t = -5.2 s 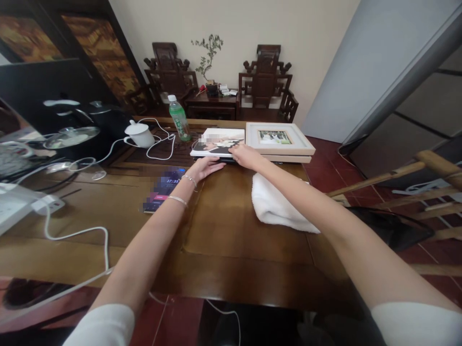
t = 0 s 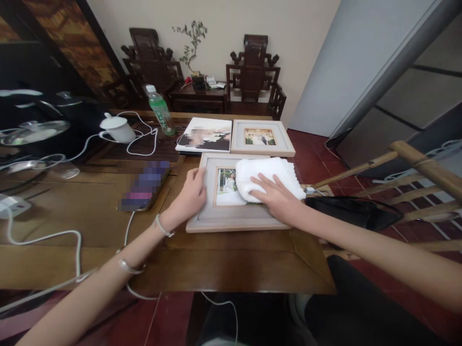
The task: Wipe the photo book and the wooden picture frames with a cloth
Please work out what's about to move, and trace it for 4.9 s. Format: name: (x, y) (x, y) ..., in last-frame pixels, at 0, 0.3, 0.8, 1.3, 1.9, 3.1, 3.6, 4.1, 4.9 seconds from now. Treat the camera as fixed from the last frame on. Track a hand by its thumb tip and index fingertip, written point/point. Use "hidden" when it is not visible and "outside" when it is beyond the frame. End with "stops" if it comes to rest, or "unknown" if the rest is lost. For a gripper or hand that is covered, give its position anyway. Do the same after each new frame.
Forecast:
folded white cloth: (269, 180) (271, 174) (273, 155) (260, 162) (228, 155) (288, 193) (277, 162) (284, 208) (263, 161)
left hand: (204, 186)/(205, 170) (203, 187)/(216, 175) (208, 186)/(218, 175) (211, 185)/(218, 174) (206, 186)/(221, 176) (209, 185)/(217, 173) stops
right hand: (273, 197)/(248, 194) (279, 191)/(256, 189) (280, 172)/(255, 166) (260, 176)/(235, 171) (220, 165)/(210, 166) (291, 211)/(263, 209) (278, 175)/(257, 173) (284, 230)/(257, 225) (268, 181)/(245, 176)

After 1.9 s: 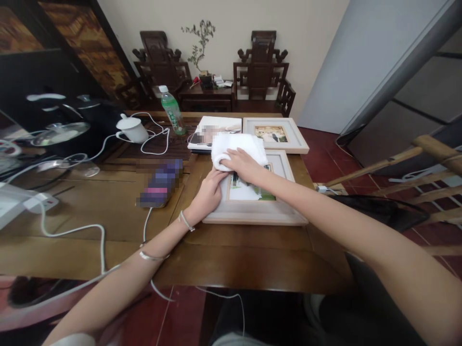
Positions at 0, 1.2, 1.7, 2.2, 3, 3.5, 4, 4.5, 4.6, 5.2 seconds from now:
folded white cloth: (239, 153) (302, 192) (289, 159) (299, 207) (275, 159) (283, 209) (280, 150) (282, 207) (277, 215) (272, 155)
right hand: (231, 164)/(221, 165) (306, 210)/(276, 207) (291, 173)/(268, 172) (300, 229)/(270, 224) (280, 179)/(256, 175) (290, 238)/(253, 228) (281, 167)/(258, 159) (283, 237)/(249, 225) (281, 244)/(245, 235) (272, 173)/(250, 166)

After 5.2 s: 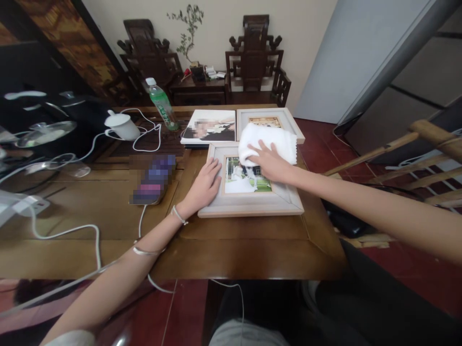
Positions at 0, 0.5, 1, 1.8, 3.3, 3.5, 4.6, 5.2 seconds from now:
folded white cloth: (267, 146) (268, 197) (243, 165) (263, 186) (248, 191) (259, 191) (297, 162) (286, 180)
left hand: (220, 176)/(223, 165) (220, 176)/(224, 164) (219, 169)/(219, 156) (220, 170)/(223, 162) stops
right hand: (268, 165)/(246, 159) (272, 222)/(240, 218) (242, 184)/(224, 184) (264, 212)/(243, 211) (241, 210)/(228, 216) (254, 212)/(237, 217) (292, 181)/(272, 179) (278, 200)/(255, 193)

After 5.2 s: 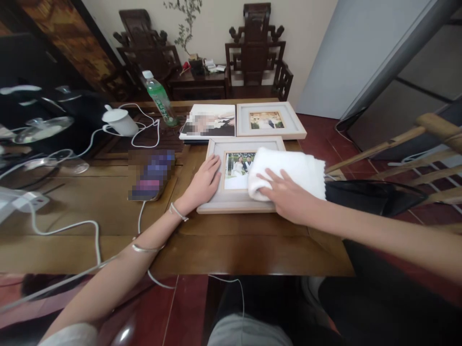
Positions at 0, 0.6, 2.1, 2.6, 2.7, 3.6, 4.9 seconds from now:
folded white cloth: (287, 176) (245, 138) (274, 134) (306, 158) (313, 172) (287, 164) (275, 188)
right hand: (279, 197)/(256, 189) (241, 158)/(227, 156) (266, 148)/(252, 148) (297, 174)/(282, 179) (304, 188)/(288, 194) (281, 184)/(263, 182) (277, 209)/(254, 212)

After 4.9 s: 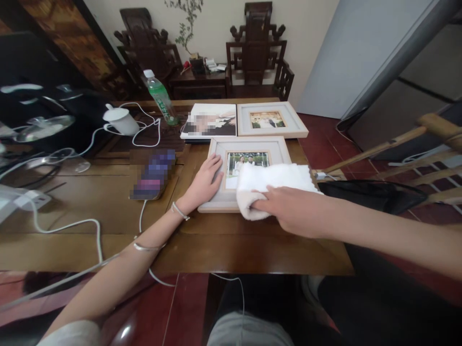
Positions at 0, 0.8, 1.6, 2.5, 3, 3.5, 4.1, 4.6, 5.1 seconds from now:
folded white cloth: (276, 187) (268, 154) (262, 142) (243, 177) (248, 132) (235, 135) (300, 134) (317, 170) (298, 135)
left hand: (222, 172)/(225, 161) (224, 174)/(225, 160) (220, 172)/(225, 160) (216, 161)/(220, 148) (225, 170)/(226, 155) (222, 172)/(230, 164) stops
right hand: (278, 209)/(255, 211) (267, 173)/(244, 169) (263, 163)/(239, 159) (237, 201)/(222, 200) (241, 150)/(225, 146) (226, 154)/(216, 152) (289, 149)/(276, 151) (308, 187)/(293, 191) (290, 153)/(276, 155)

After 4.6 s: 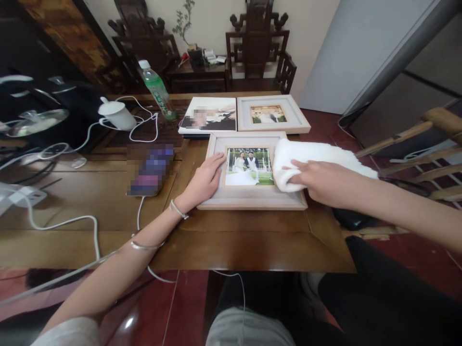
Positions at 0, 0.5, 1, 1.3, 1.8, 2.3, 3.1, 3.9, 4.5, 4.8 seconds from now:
folded white cloth: (319, 166) (300, 130) (327, 182) (283, 183) (274, 185) (279, 184) (243, 150) (284, 156) (280, 159) (289, 123)
left hand: (221, 169)/(229, 159) (221, 170)/(229, 159) (221, 169)/(229, 158) (221, 169)/(229, 158) (220, 168)/(229, 158) (221, 168)/(229, 158) (221, 161)/(220, 145) (220, 168)/(225, 157) stops
right hand: (310, 183)/(294, 188) (291, 149)/(277, 151) (310, 205)/(291, 211) (267, 206)/(257, 214) (268, 212)/(249, 210) (278, 208)/(260, 211) (233, 170)/(223, 171) (278, 176)/(263, 175) (280, 175)/(256, 174) (283, 145)/(265, 141)

